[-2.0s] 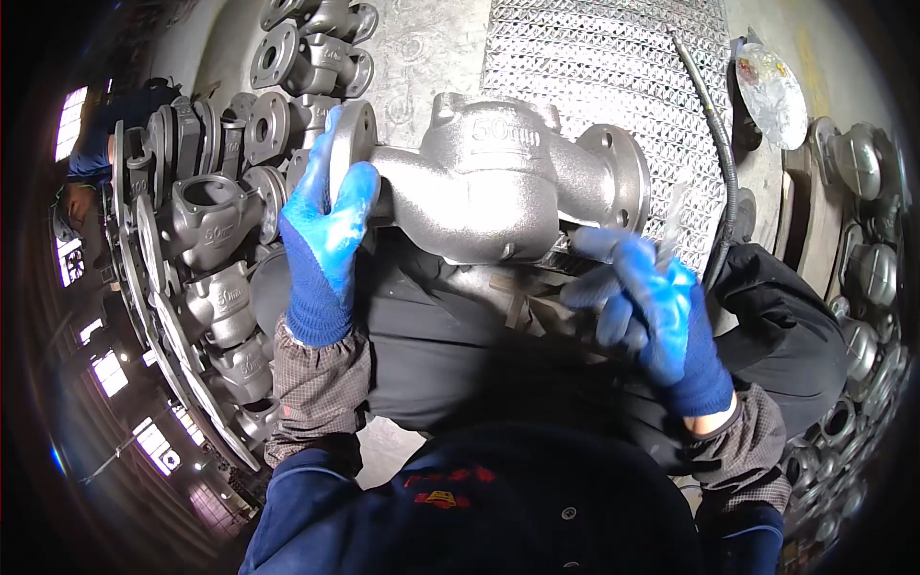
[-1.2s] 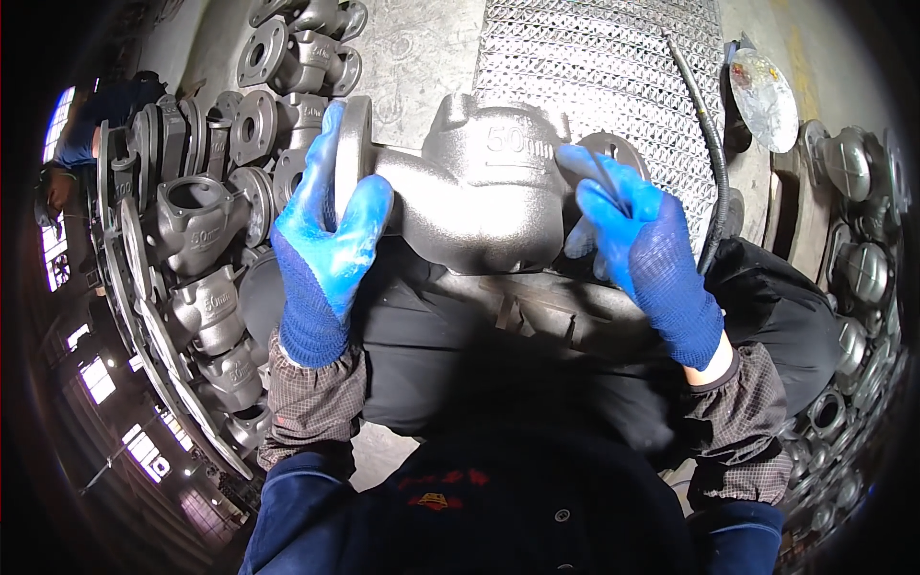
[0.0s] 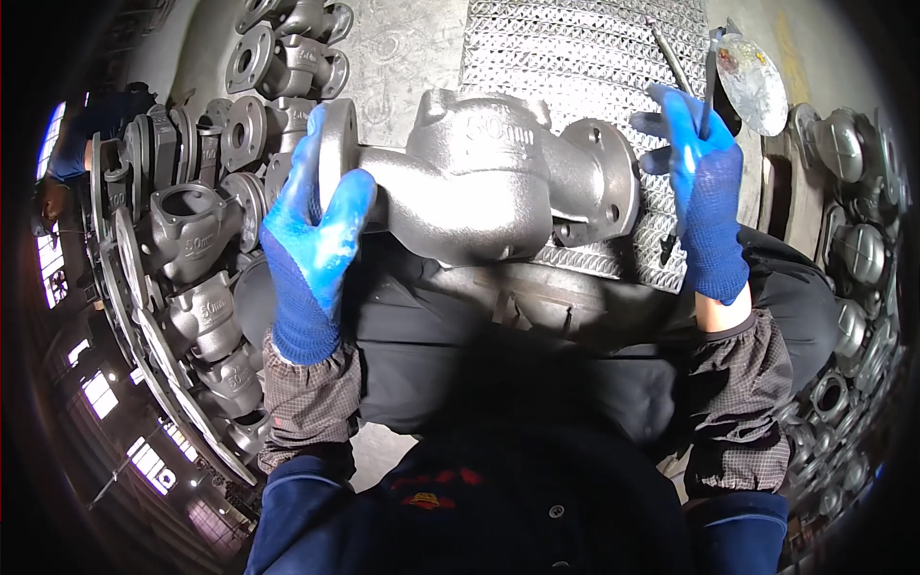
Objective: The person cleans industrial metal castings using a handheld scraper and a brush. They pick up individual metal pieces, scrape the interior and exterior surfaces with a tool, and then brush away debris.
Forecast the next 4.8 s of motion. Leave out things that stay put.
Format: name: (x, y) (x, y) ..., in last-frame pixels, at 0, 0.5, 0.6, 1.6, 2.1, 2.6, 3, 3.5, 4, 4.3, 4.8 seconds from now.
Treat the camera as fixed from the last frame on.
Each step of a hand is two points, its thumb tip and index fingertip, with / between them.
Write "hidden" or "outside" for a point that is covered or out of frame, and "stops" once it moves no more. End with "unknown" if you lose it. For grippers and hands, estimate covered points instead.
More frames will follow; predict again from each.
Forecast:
grey flanged valve casting: (477, 178) (478, 182) (512, 152) (465, 183) (532, 138) (493, 152) (481, 167) (540, 113) (522, 132) (487, 106) (504, 98)
thin flat metal scraper: (704, 122) (653, 185) (683, 161) (634, 210) (642, 223) (659, 187) (667, 170) (659, 171) (699, 210) (624, 294) (749, 176)
left hand: (365, 176)/(322, 117) (347, 178)/(344, 122) (382, 130)/(381, 70) (332, 161)/(327, 108) (465, 136)/(419, 31) (365, 142)/(336, 73) (350, 157)/(351, 110) (514, 180)/(481, 33) (478, 163)/(379, 49) (393, 137)/(318, 60) (398, 79)/(347, 13)
right hand: (661, 99)/(651, 102) (635, 157)/(613, 164) (667, 128)/(642, 143) (614, 181)/(598, 205) (664, 138)/(640, 158) (644, 152)/(621, 180) (655, 135)/(626, 147) (655, 129)/(624, 140) (701, 151)/(651, 151) (628, 292)/(602, 271) (747, 203)/(739, 173)

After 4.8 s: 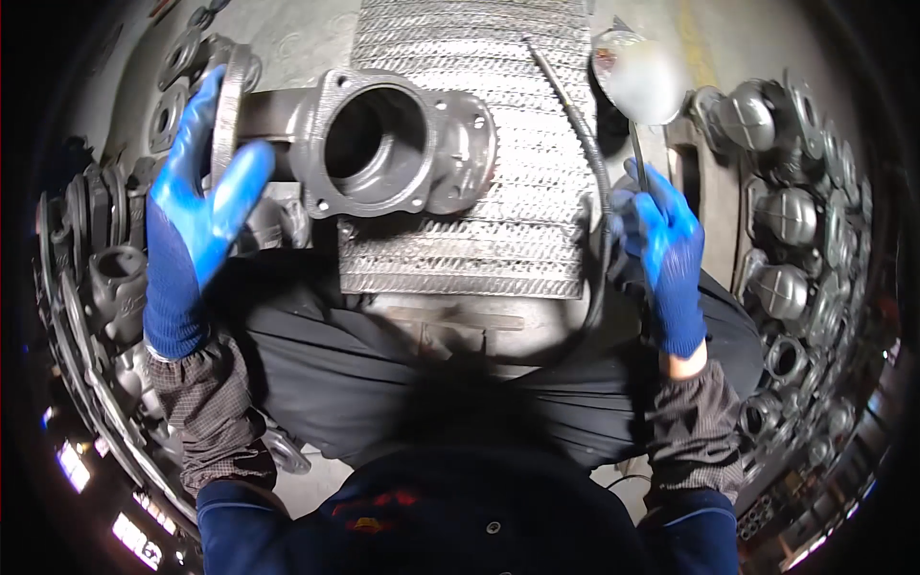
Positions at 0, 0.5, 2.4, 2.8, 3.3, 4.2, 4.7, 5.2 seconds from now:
grey flanged valve casting: (359, 141) (380, 138) (409, 171) stops
thin flat metal scraper: (641, 170) (677, 145) (528, 177) (526, 158) (523, 164) (526, 163) (528, 162) (527, 154)
left hand: (258, 141)/(223, 81) (259, 106)/(241, 51) (325, 125)/(348, 67) (332, 136)/(353, 79) (335, 143)/(357, 86) (340, 142)/(356, 90) (338, 141)/(351, 89) (328, 120)/(338, 72)
right hand: (641, 198)/(631, 169) (681, 165)/(679, 147) (547, 162)/(516, 171) (538, 145)/(508, 159) (545, 147)/(514, 159) (545, 155)/(515, 164) (539, 148)/(511, 157) (542, 147)/(511, 159)

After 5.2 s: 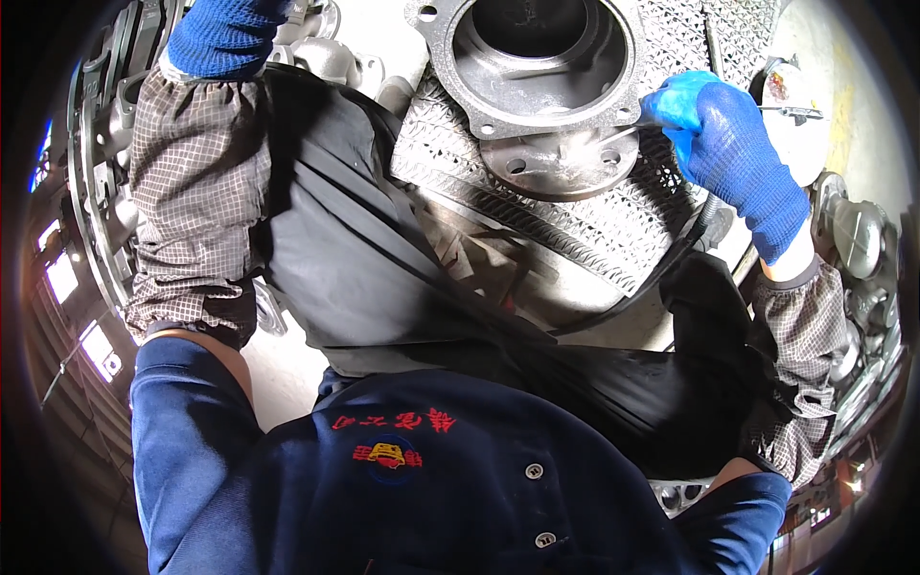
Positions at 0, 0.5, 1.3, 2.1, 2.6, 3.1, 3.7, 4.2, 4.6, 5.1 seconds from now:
grey flanged valve casting: (542, 75) (540, 72) (524, 62) (453, 37) (536, 118) (533, 146) (787, 327) (829, 326) (830, 335) (837, 316)
thin flat metal scraper: (658, 124) (597, 228) (845, 215) (645, 41) (751, 145) (732, 78) (856, 402) (794, 388) (764, 381) (748, 298)
left hand: outside outside (417, 49)/outside outside (347, 103)/(407, 57) (401, 161)/(429, 124) (818, 353)/(826, 333) (861, 326)/(839, 321) (861, 337)/(834, 331) (784, 278)/(767, 271)
right hand: (677, 126)/(639, 119) (632, 194)/(578, 173) (805, 202)/(783, 115) (578, 67)/outside (691, 151)/(693, 63) (709, 135)/(687, 87) (846, 394)/(852, 365) (835, 377)/(829, 363) (838, 356)/(824, 350) (839, 351)/(829, 345)

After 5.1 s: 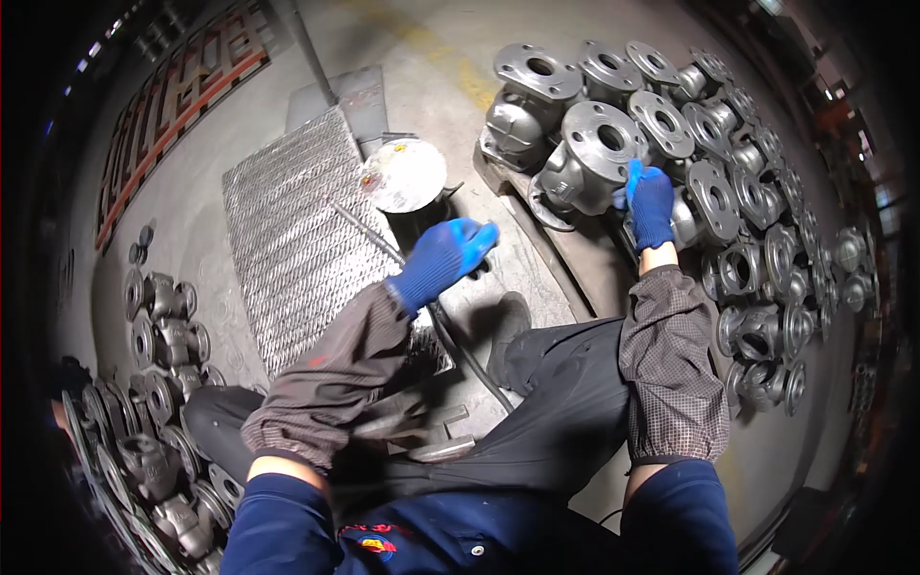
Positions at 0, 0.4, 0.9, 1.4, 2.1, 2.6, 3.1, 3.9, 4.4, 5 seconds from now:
grey flanged valve casting: (160, 296) (160, 296) (160, 296) (161, 297) (214, 313) (227, 336) (222, 339) (263, 314) (275, 313) (361, 381)
thin flat metal scraper: (522, 268) (436, 274) (344, 282) (348, 284) (341, 276) (231, 277) (247, 361) (306, 402) (300, 234) (361, 277)
left hand: (485, 237)/(482, 249) (316, 360)/(306, 360) (153, 304)/(155, 311) (147, 274)/(138, 269) (217, 330)/(192, 293) (170, 334)/(176, 329) (164, 326)/(183, 340) (188, 303)/(205, 306) (188, 302)/(214, 298) (271, 335)/(282, 324)
right hand: (621, 161)/(618, 174) (486, 165)/(481, 153) (350, 279)/(342, 255) (352, 287)/(351, 260) (347, 279)/(338, 255) (230, 301)/(233, 303) (212, 312)/(219, 327) (265, 342)/(268, 346) (282, 254)/(285, 266) (343, 312)/(345, 312)

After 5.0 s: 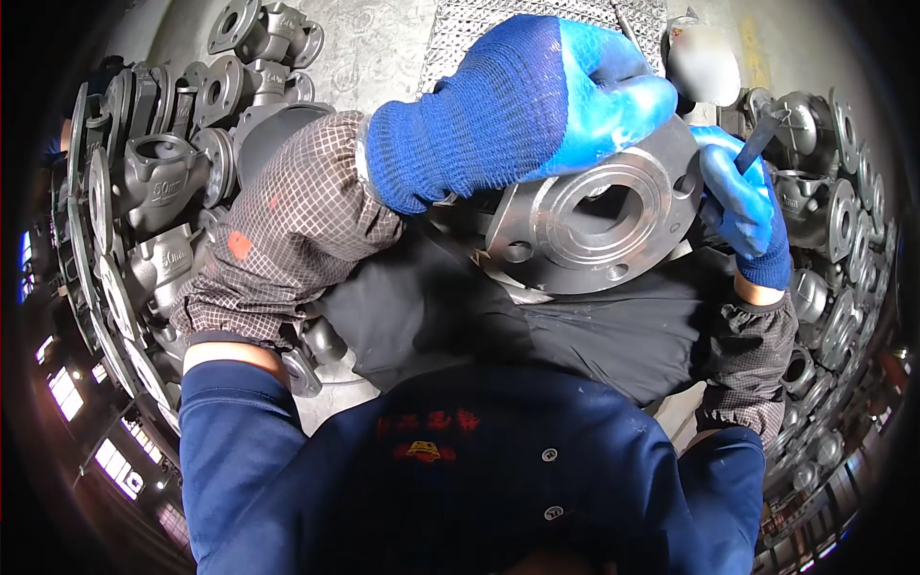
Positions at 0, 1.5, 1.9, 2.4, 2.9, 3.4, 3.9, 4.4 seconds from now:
grey flanged valve casting: (597, 208) (472, 77) (451, 41) (442, 56) (437, 98) (441, 142) (410, 131) (422, 123)
thin flat metal scraper: (750, 155) (604, 117) (599, 183) (563, 142) (564, 188) (564, 220) (579, 135) (585, 119)
left hand: (655, 110)/(638, 101) (421, 90)/outside (374, 29)/outside (344, 64)/(310, 10) (354, 62)/(313, 34) (335, 112)/(319, 42) (309, 99)/(301, 83) (320, 88)/(311, 78)
right hand: (701, 155)/(674, 145) outside (607, 92)/(583, 106) (571, 78)/(545, 79) (557, 127)/(537, 126) (537, 205)/(532, 188) (552, 106)/(530, 112) (560, 98)/(537, 110)

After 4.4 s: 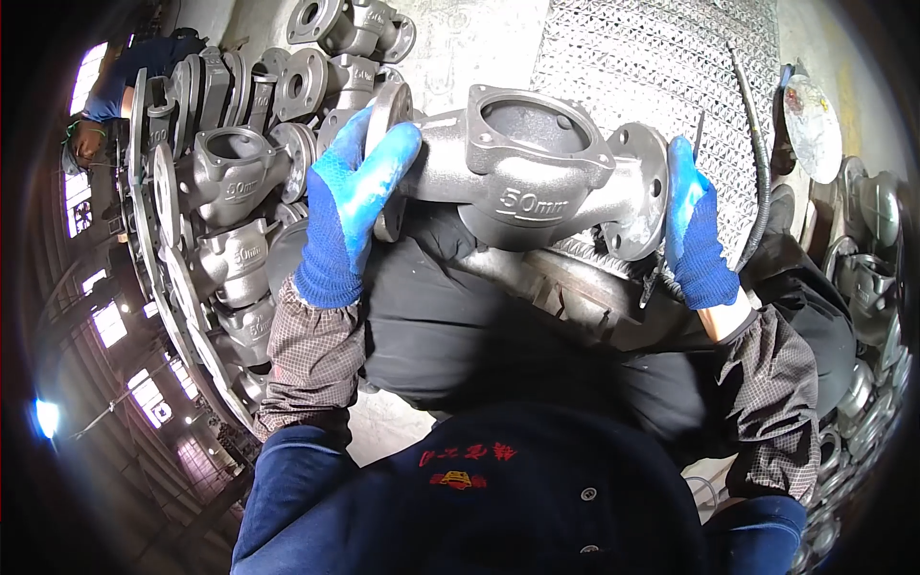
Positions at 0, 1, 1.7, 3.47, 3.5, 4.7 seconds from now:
grey flanged valve casting: (525, 170) (527, 177) (534, 161) (579, 184) (581, 180) (551, 177)
thin flat metal scraper: (690, 180) (687, 174) (701, 173) (513, 228) (517, 227) (695, 148)
pencil air grinder with black hose: (743, 86) (743, 86) (743, 86) (492, 128) (492, 128) (643, 128)
left hand: (415, 132)/(403, 105) (404, 148)/(397, 112) (417, 117)/(407, 93) (448, 110)/(466, 49) (451, 102)/(467, 51) (442, 117)/(412, 67)
right hand: (669, 154)/(642, 158) (675, 139)/(644, 162) (676, 137)/(655, 141) (493, 245)/(531, 208) (492, 244)/(532, 211) (699, 173)/(673, 138)

